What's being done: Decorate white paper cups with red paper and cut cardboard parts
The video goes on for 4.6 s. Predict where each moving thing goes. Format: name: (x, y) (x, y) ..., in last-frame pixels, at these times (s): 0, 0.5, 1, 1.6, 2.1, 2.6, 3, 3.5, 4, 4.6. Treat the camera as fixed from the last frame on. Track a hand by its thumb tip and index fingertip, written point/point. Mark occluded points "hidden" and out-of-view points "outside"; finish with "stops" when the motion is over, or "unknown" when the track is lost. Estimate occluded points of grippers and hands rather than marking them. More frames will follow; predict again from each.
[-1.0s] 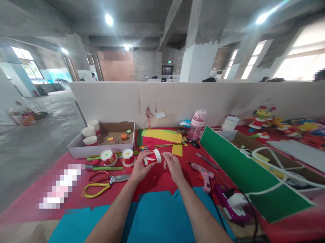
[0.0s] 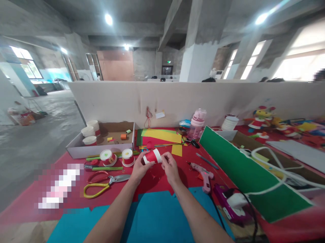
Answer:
white paper cup wrapped in red paper: (152, 157) (151, 157) (153, 159) (154, 158) (154, 158) (156, 159) (159, 160) (155, 160) (157, 162) (154, 164)
left hand: (154, 162)/(150, 152) (153, 162)/(150, 152) (153, 165)/(152, 153) (155, 165)/(153, 152) (153, 164)/(152, 153) (153, 165)/(155, 155) (152, 167)/(160, 159) (148, 155)/(156, 158) (151, 157)/(152, 154) (149, 159)/(152, 155)
right hand: (162, 155)/(163, 159) (163, 154)/(163, 155) (165, 154)/(165, 159) (164, 154)/(163, 160) (164, 153)/(164, 157) (169, 151)/(168, 156) (165, 152)/(167, 159) (156, 168)/(158, 147) (151, 168)/(158, 148) (161, 156)/(158, 157)

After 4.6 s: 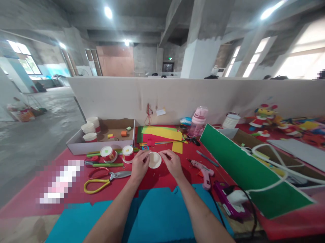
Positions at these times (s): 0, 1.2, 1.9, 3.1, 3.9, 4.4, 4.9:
white paper cup wrapped in red paper: (154, 161) (153, 163) (157, 163) (158, 165) stops
left hand: (149, 156)/(153, 152) (148, 156)/(153, 152) (154, 157)/(154, 157) (153, 159)/(155, 159) (152, 161)/(152, 163) stops
right hand: (161, 153)/(159, 154) (158, 157)/(159, 160) (159, 156)/(156, 155) (159, 156)/(157, 157) (158, 157)/(156, 158) stops

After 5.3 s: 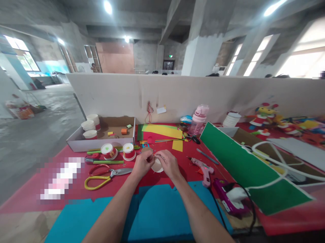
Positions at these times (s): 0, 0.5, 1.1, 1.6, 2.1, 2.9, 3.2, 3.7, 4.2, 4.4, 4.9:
white paper cup wrapped in red paper: (157, 164) (159, 163) (158, 164) (159, 162) (159, 162) (164, 153) (163, 151) (168, 149) (168, 149) (168, 149) (165, 151)
white paper cup wrapped in red paper: (128, 151) (128, 151) (128, 151) (128, 151) (128, 151) (128, 147) (142, 144) (156, 151) (154, 152) (153, 153) (143, 150)
left hand: (153, 158)/(151, 162) (155, 156)/(156, 157) (153, 158)/(151, 161) (155, 155)/(155, 154) (154, 155)/(154, 157) (136, 149)/(134, 141) (138, 144)/(135, 136) (147, 147)/(157, 154) (151, 153)/(152, 145) (153, 156)/(152, 144) (139, 145)/(143, 142)
right hand: (157, 155)/(155, 156) (159, 153)/(157, 155) (158, 155)/(156, 156) (160, 153)/(158, 154) (160, 153)/(157, 155) (172, 149)/(169, 146) (171, 147)/(169, 146) (153, 160)/(159, 142) (151, 160)/(158, 145) (153, 160)/(156, 145) (165, 152)/(164, 153)

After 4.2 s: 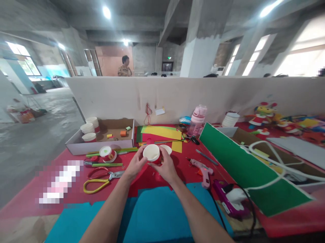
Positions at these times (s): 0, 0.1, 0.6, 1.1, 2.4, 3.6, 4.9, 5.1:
white paper cup wrapped in red paper: (152, 154) (151, 155) (141, 152) (141, 152) (153, 155) (152, 157) (142, 152) (143, 152)
left hand: (149, 155)/(150, 146) (151, 157)/(150, 146) (137, 147)/(141, 144) (137, 147)/(141, 143) (156, 158)/(151, 147) (157, 161)/(153, 150) (150, 154)/(143, 145) (150, 155)/(142, 144)
right hand: (149, 162)/(155, 146) (151, 162)/(154, 146) (163, 154)/(162, 155) (168, 148)/(164, 147) (161, 150)/(163, 158) (161, 150)/(164, 159) (159, 153)/(157, 157) (157, 152)/(158, 160)

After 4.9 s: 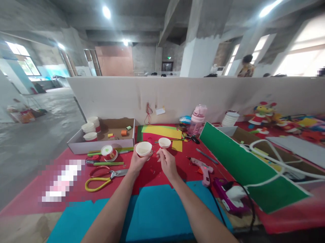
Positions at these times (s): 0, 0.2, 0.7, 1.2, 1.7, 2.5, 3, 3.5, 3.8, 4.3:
white paper cup wrapped in red paper: (144, 151) (145, 151) (152, 155) (153, 155) (147, 151) (150, 152) (151, 153) (151, 154) (154, 157) (152, 155)
left hand: (152, 153)/(144, 144) (152, 154)/(143, 143) (155, 160)/(152, 147) (158, 158)/(153, 151) (153, 154)/(146, 144) (151, 158)/(149, 146) (152, 159)/(150, 147) (157, 160)/(153, 149) (158, 166)/(155, 151) (154, 160)/(153, 148)
right hand: (161, 152)/(158, 156) (159, 151)/(159, 159) (160, 151)/(164, 160) (162, 152)/(163, 159) (162, 150)/(161, 159) (160, 150)/(158, 159) (159, 151)/(159, 158) (165, 148)/(165, 152) (164, 148)/(163, 156) (157, 153)/(160, 159)

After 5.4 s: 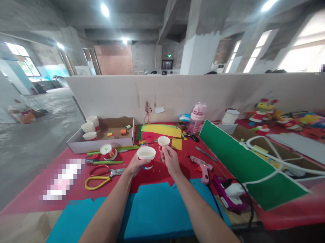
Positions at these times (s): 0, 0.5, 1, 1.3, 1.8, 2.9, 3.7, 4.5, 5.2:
white paper cup wrapped in red paper: (146, 156) (150, 153) (149, 154) (148, 155) (147, 153) (148, 157) (150, 156) (146, 148) (160, 151)
left hand: (151, 160)/(150, 149) (154, 161)/(150, 145) (154, 159)/(150, 146) (153, 159)/(150, 147) (151, 159)/(148, 144) (152, 156)/(151, 148) (150, 152)/(153, 150) (151, 152)/(144, 145) (150, 152)/(151, 151)
right hand: (162, 147)/(162, 154) (156, 152)/(158, 158) (156, 152)/(158, 161) (157, 151)/(158, 159) (156, 151)/(156, 158) (155, 152)/(155, 155) (159, 150)/(155, 149) (158, 150)/(159, 150) (160, 149)/(163, 145)

